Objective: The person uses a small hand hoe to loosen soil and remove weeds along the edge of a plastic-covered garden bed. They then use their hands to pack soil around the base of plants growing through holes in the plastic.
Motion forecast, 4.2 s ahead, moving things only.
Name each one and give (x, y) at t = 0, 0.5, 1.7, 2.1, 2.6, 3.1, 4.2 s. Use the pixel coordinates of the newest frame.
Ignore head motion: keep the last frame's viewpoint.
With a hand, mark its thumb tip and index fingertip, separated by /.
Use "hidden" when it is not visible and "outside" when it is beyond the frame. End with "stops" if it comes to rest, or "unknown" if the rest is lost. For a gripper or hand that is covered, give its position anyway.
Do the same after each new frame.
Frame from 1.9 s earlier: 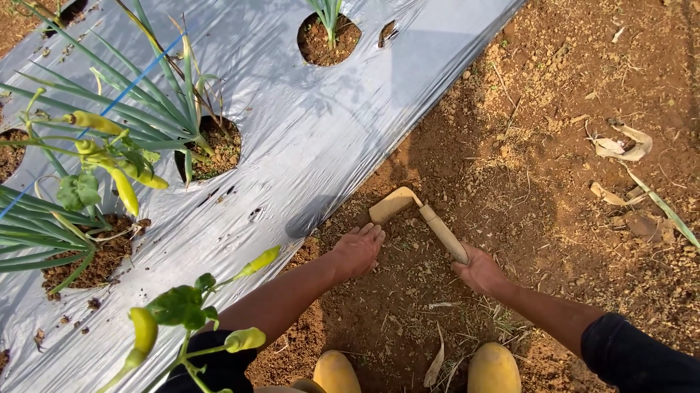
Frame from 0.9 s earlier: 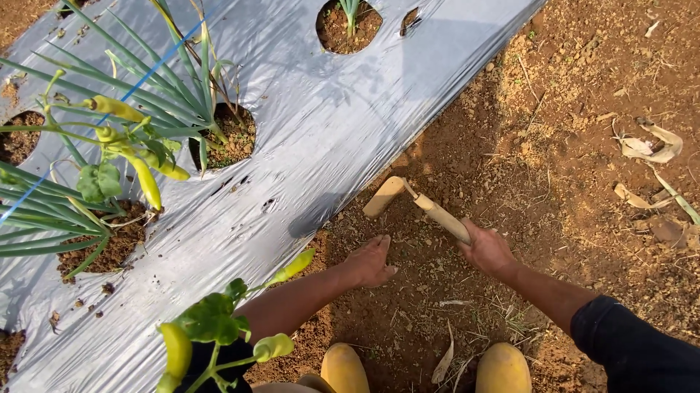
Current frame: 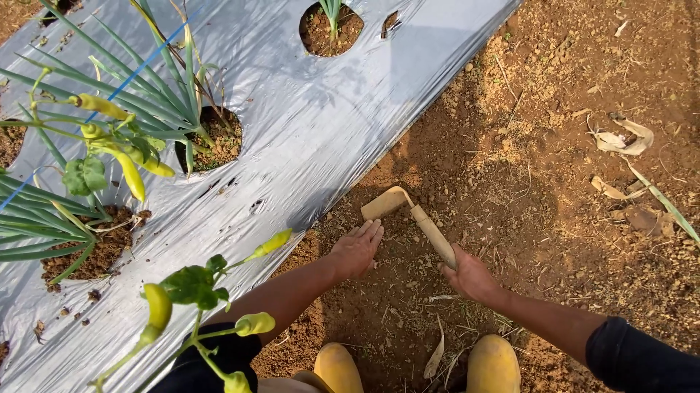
small hand hoe with wooden handle: (418, 214) (470, 158) (443, 201) (439, 185) (426, 179) (433, 195) (408, 184)
left hand: (373, 264)/(381, 230) (387, 269)/(384, 234) (390, 276)/(389, 243) (389, 275)/(389, 242) (388, 279)/(387, 248) (385, 278)/(383, 247) (385, 283)/(383, 252)
right hand: (443, 275)/(445, 257) (454, 217)/(459, 215) (462, 259)/(460, 250) (453, 246)/(451, 239) (441, 244)/(439, 229) (445, 250)/(448, 247) (433, 236)/(430, 227)

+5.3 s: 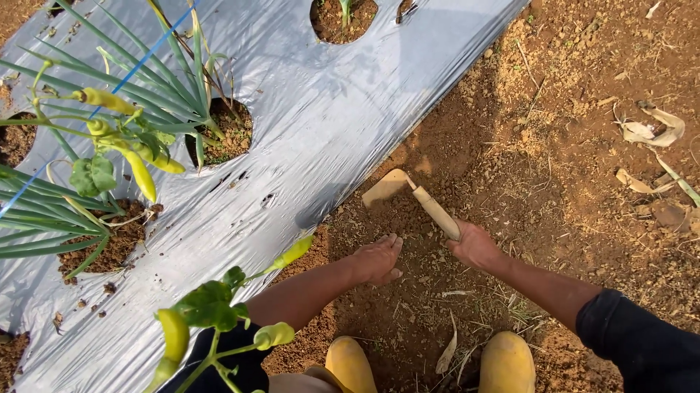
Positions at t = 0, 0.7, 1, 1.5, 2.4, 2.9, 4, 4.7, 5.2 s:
small hand hoe with wooden handle: (420, 194) (427, 182) (413, 199) (406, 198) (381, 211) (414, 220) (474, 197) (482, 195) (505, 189)
left hand: (403, 273)/(401, 241) (397, 274)/(397, 241) (394, 278)/(393, 245) (395, 280)/(391, 246) (389, 284)/(384, 253) (400, 291)/(396, 261) (405, 269)/(406, 235) (414, 264)/(417, 234) (412, 265)/(415, 233)
right hand: (450, 243)/(444, 233) (443, 242)/(438, 232) (445, 249)/(438, 236) (427, 249)/(431, 233) (418, 248)/(416, 242) (466, 250)/(455, 245) (481, 254)/(484, 246) (495, 252)/(496, 239) (497, 244)/(504, 242)

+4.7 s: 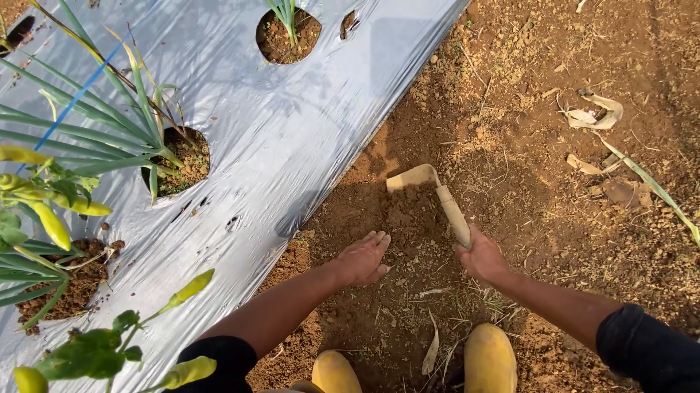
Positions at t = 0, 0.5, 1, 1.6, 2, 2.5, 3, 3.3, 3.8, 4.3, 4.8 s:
small hand hoe with wooden handle: (443, 193) (464, 186) (478, 172) (469, 211) (468, 182) (453, 220) (447, 213) (464, 178) (441, 199) (435, 198) (421, 205)
left hand: (387, 269)/(388, 238) (385, 269)/(385, 238) (383, 271)/(385, 239) (385, 271)/(386, 238) (386, 271)/(386, 239) (378, 274)/(380, 243) (383, 277)/(383, 246) stops
right hand: (461, 247)/(461, 235) (463, 239)/(470, 236) (467, 224)/(475, 222) (461, 261)/(466, 262) (462, 240)/(468, 236) (459, 274)/(469, 265) (455, 269)/(461, 261) (459, 235)/(464, 229) (451, 254)/(457, 246) (450, 254)/(452, 244) (449, 256)/(447, 247)

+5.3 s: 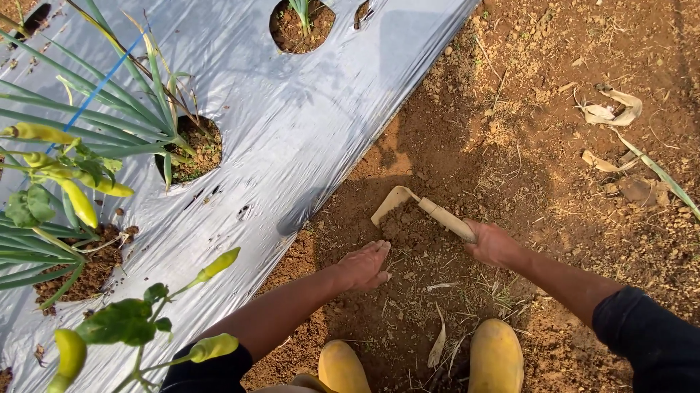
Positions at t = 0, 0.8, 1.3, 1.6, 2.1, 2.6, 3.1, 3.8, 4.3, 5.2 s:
small hand hoe with wooden handle: (427, 205) (402, 190) (441, 226) (477, 176) (507, 167) stops
handful of loose soil: hidden hidden hidden hidden hidden (429, 225) (429, 220) (407, 221) (330, 192) (185, 151)
left hand: (390, 277)/(387, 247) (393, 280)/(393, 252) (393, 249)/(390, 239) (406, 243)/(393, 210) (452, 260)/(414, 217) (446, 234)/(413, 208) (418, 227)/(415, 211) (387, 223)/(387, 208) (301, 194)/(307, 185) (82, 165)/(136, 158)
right hand: (470, 249)/(461, 239) (440, 246)/(435, 232) (494, 260)/(483, 247) (494, 229)/(497, 222) (476, 214)/(478, 192) (428, 200)/(418, 194) (439, 204)/(422, 206) (413, 211)/(399, 208) (322, 173)/(322, 166) (199, 127)/(226, 128)

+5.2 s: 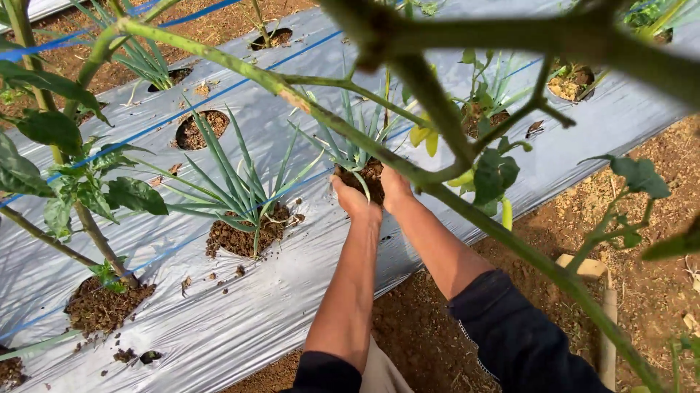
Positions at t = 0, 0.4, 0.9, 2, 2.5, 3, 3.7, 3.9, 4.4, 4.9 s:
small hand hoe with wooden handle: (609, 297) (609, 297) (609, 297) (609, 297) (609, 297) (603, 300) (589, 297) (601, 298) (639, 294) (650, 292)
left hand: (333, 166)/(347, 172) (355, 187)/(339, 176) (357, 200)/(349, 183) (438, 200)/(435, 190) (540, 230)/(534, 219) (610, 279)/(596, 264) (666, 246)/(654, 239) (663, 259)/(650, 250) (652, 255)/(644, 243) outside/(697, 278)
right hand: (383, 164)/(392, 170) (371, 201)/(383, 197) (391, 211)/(382, 203) (476, 249)/(471, 237) (613, 324)/(619, 321) (608, 352)/(613, 352) (598, 330)/(596, 327) (608, 344)/(614, 345) (664, 345)/(658, 353) (669, 314)/(665, 326)

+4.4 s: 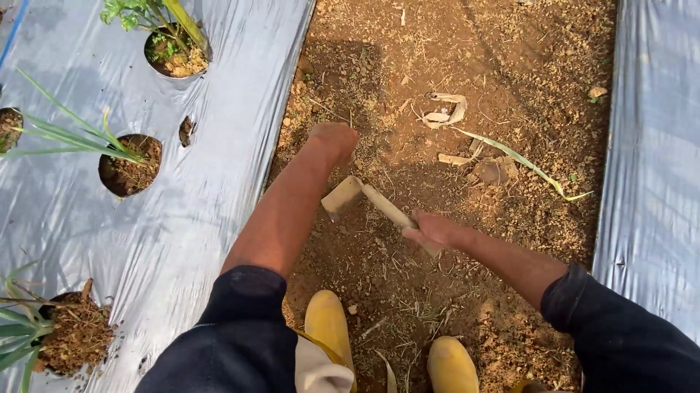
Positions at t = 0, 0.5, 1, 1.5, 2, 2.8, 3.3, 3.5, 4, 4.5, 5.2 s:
small hand hoe with wooden handle: (373, 196) (375, 191) (387, 195) (364, 185) (381, 104) (379, 118) (386, 110) (375, 142) (375, 158) (380, 158) (385, 156)
left hand: (353, 161)/(343, 153) (394, 146)/(388, 153) (391, 140)/(411, 144) (331, 140)/(335, 142) (321, 191)/(324, 176) (327, 202)/(328, 180) (324, 201)/(326, 178) (322, 205)/(324, 182) (326, 213)/(329, 187) (325, 216)/(328, 192) (325, 219)/(329, 195)
right hand: (402, 231)/(412, 233) (384, 208)/(397, 212) (379, 204)/(398, 216) (389, 215)/(398, 214) (378, 146)/(382, 146) (374, 167)/(376, 161) (377, 165)/(378, 157) (379, 187)/(381, 180) (381, 200)/(385, 193) (386, 206)/(390, 199) (386, 204)/(390, 196)

